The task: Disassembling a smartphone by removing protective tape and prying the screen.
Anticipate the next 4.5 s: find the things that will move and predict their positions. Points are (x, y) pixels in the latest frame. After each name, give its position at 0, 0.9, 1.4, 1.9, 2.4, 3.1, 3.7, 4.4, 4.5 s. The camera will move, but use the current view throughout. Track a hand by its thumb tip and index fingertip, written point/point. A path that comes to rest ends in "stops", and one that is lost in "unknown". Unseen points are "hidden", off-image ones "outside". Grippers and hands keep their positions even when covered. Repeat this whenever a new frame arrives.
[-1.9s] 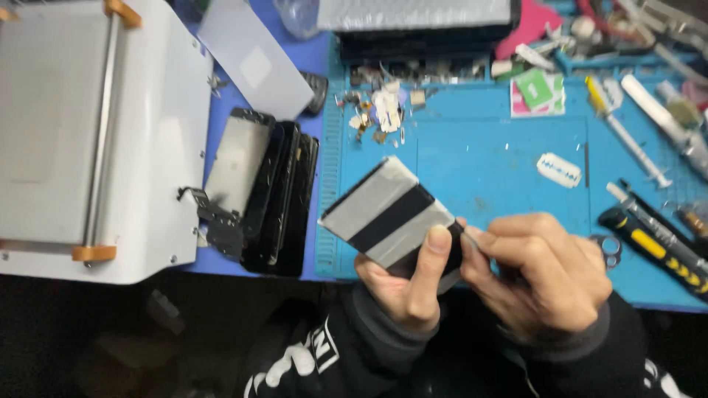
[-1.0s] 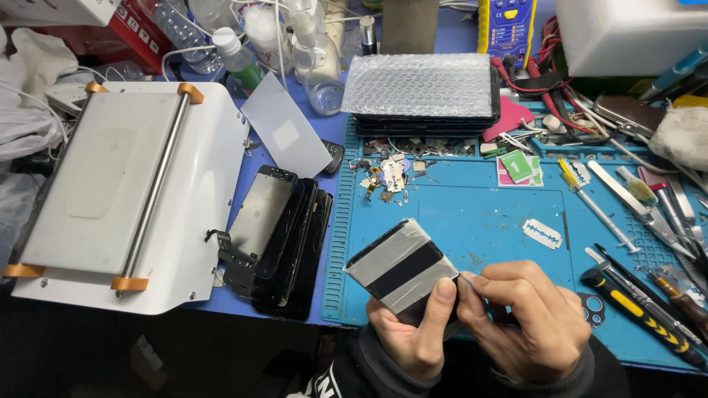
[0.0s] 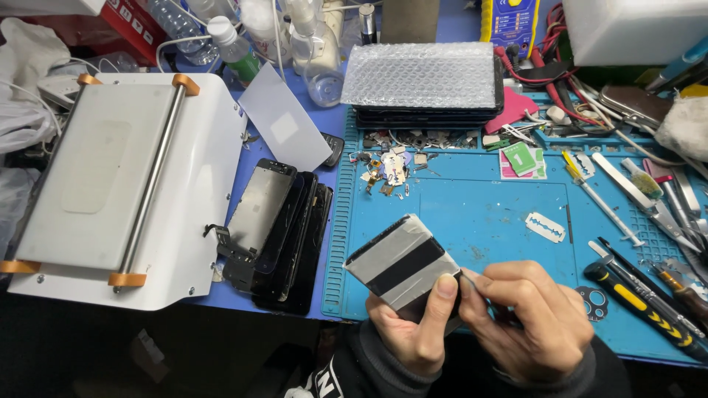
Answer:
black smartphone wrapped in tape strips: (408, 272) (405, 270) (388, 259) (383, 248) (388, 258) (386, 264) stops
thin dark plastic pry card: (472, 287) (476, 294) (465, 283) (481, 300) (473, 292) (468, 294) (469, 297) (458, 287) (456, 288)
left hand: (446, 279)/(452, 270) (444, 279)/(452, 276) (429, 272)/(436, 267) (403, 251)/(407, 243) (424, 263)/(422, 259) (428, 269)/(428, 267) (425, 269)/(430, 269) (428, 272)/(430, 265) (428, 271)/(434, 272)
right hand: (463, 281)/(483, 278) (465, 284)/(487, 283) (458, 278)/(477, 279) (472, 296)/(490, 292) (468, 292)/(478, 281) (462, 295)/(474, 286) (463, 300)/(474, 289) (452, 291)/(467, 280) (450, 292)/(466, 282)

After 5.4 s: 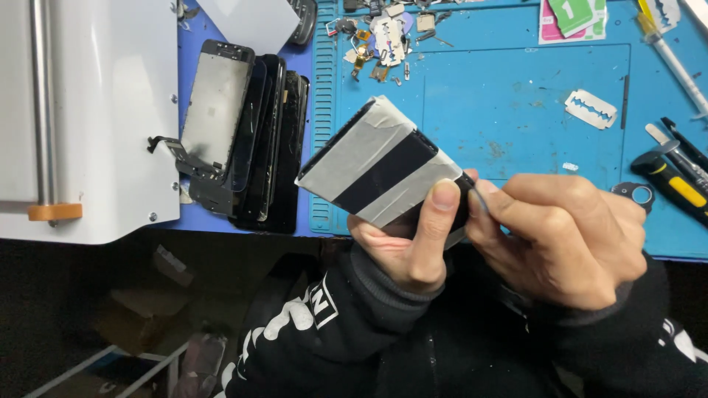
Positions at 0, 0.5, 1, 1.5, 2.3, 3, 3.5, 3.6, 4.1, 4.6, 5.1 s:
black smartphone wrapped in tape strips: (386, 177) (396, 151) (395, 151) (399, 146) (413, 152) (414, 153) (417, 152) (414, 151) (414, 149) (405, 139) (403, 140)
thin dark plastic pry card: (481, 203) (619, 170) (555, 177) (581, 195) (567, 182) (573, 184) (575, 182) (575, 183) (575, 182) (573, 181) (567, 180)
left hand: (446, 187)/(453, 186) (406, 146)/(427, 146) (408, 149)/(427, 156) (442, 156)/(442, 164) (475, 148)/(458, 160) (480, 150)/(460, 161) (482, 146)/(461, 157) (481, 145)/(461, 157) (480, 142)/(463, 151) (472, 141)/(456, 147) (471, 144)/(454, 149)
right hand: (466, 201)/(498, 194) (593, 151)/(609, 128) (538, 169)/(568, 145) (514, 193)/(520, 177) (503, 192)/(513, 192) (509, 193)/(518, 195) (509, 192)/(518, 192) (509, 193)/(518, 192) (511, 190)/(518, 189) stops

